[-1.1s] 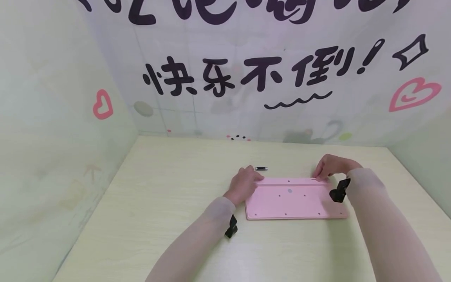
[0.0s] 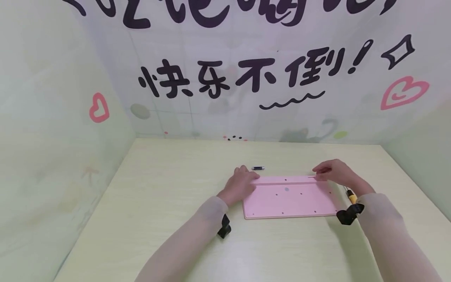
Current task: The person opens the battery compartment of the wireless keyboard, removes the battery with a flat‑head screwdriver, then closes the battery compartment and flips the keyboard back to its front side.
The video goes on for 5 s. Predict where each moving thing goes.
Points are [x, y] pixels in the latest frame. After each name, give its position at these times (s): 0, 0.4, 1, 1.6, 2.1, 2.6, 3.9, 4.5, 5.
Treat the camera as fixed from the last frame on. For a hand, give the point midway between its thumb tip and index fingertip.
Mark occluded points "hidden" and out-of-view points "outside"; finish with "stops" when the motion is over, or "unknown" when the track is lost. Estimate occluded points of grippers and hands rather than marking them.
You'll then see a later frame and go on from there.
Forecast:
pink wireless keyboard: [290, 197] [290, 197] [290, 197] [290, 197] [290, 197] [290, 197] [282, 191] [281, 189] [280, 186]
left hand: [258, 182] [253, 186] [250, 197] [251, 200] [251, 200] [251, 200] [242, 191] [241, 187] [242, 181]
right hand: [317, 175] [326, 181] [328, 192] [327, 195] [327, 194] [329, 194] [321, 191] [320, 188] [319, 184]

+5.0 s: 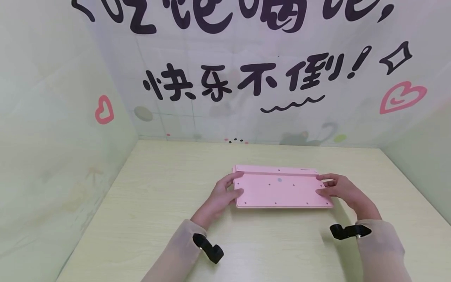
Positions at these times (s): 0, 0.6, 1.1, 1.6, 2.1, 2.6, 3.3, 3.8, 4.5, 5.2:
pink wireless keyboard: [281, 187] [280, 185] [279, 180] [276, 178] [272, 175] [269, 176] [265, 173] [267, 166] [275, 156] [282, 154]
left hand: [244, 183] [241, 180] [241, 174] [239, 169] [236, 166] [236, 167] [240, 163] [251, 153] [265, 139] [275, 133]
right hand: [319, 186] [319, 184] [319, 183] [316, 185] [309, 189] [281, 197] [277, 194] [284, 188] [296, 176] [305, 173]

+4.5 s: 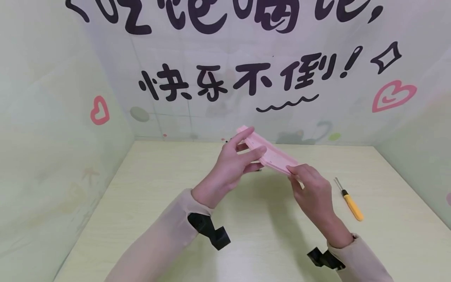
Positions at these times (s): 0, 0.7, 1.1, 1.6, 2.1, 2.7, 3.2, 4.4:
pink wireless keyboard: [271, 154] [278, 153] [287, 150] [291, 148] [295, 145] [299, 142] [299, 139] [302, 146]
left hand: [260, 138] [270, 131] [276, 128] [277, 128] [269, 145] [258, 169] [254, 179] [250, 173]
right hand: [291, 173] [300, 171] [305, 166] [306, 163] [307, 160] [310, 157] [308, 154] [315, 154]

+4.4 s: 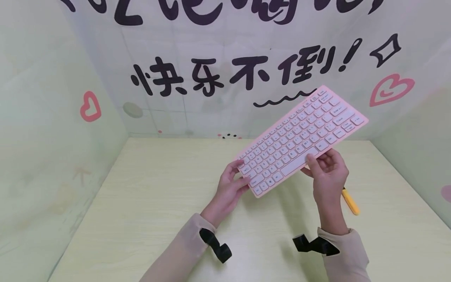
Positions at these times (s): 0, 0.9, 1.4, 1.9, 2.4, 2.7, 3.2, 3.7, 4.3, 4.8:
pink wireless keyboard: [300, 142] [294, 148] [285, 149] [281, 154] [272, 159] [271, 164] [273, 170] [273, 181] [280, 192] [280, 190]
left hand: [248, 170] [241, 165] [234, 165] [230, 167] [222, 165] [223, 165] [228, 167] [227, 176] [233, 188] [235, 184]
right hand: [314, 150] [312, 152] [321, 149] [328, 152] [327, 156] [324, 158] [322, 165] [317, 178] [322, 190] [323, 193]

